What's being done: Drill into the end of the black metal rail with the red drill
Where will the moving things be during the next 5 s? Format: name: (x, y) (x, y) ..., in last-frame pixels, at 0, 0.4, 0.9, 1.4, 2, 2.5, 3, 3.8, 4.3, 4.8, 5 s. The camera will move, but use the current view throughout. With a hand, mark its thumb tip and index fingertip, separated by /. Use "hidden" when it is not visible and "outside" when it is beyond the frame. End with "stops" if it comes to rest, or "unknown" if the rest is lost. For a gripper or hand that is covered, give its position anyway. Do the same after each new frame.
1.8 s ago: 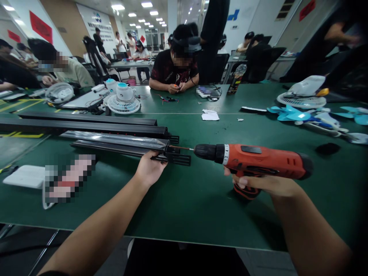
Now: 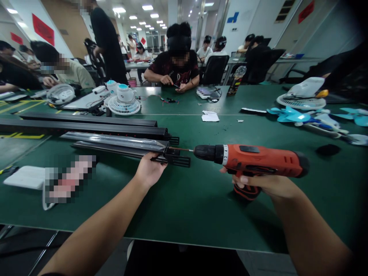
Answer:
right hand: (234, 177)/(235, 178) (234, 178)/(225, 171) (234, 178)/(228, 173) (235, 178)/(227, 172) (238, 178)/(225, 171) (237, 179)/(226, 172) (235, 177)/(226, 173) (232, 174)/(224, 172) (233, 173)/(225, 173) (234, 175)/(224, 171) (237, 178)/(223, 169)

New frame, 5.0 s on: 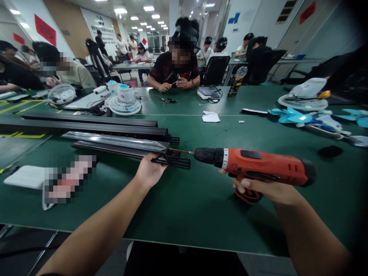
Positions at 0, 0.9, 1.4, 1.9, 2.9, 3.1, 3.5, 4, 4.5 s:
right hand: (238, 180)/(223, 171) (236, 181)/(223, 173) (238, 180)/(226, 175) (238, 181)/(232, 182) (242, 187)/(229, 176) (239, 184)/(229, 175) (238, 183)/(229, 174) (240, 182)/(230, 173) (241, 181)/(229, 173)

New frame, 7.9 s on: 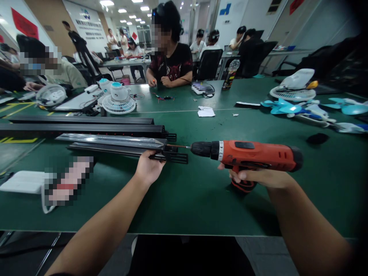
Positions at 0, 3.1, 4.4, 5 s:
left hand: (157, 151)/(156, 143) (156, 151)/(151, 148) (157, 151)/(156, 142) (157, 150)/(156, 140)

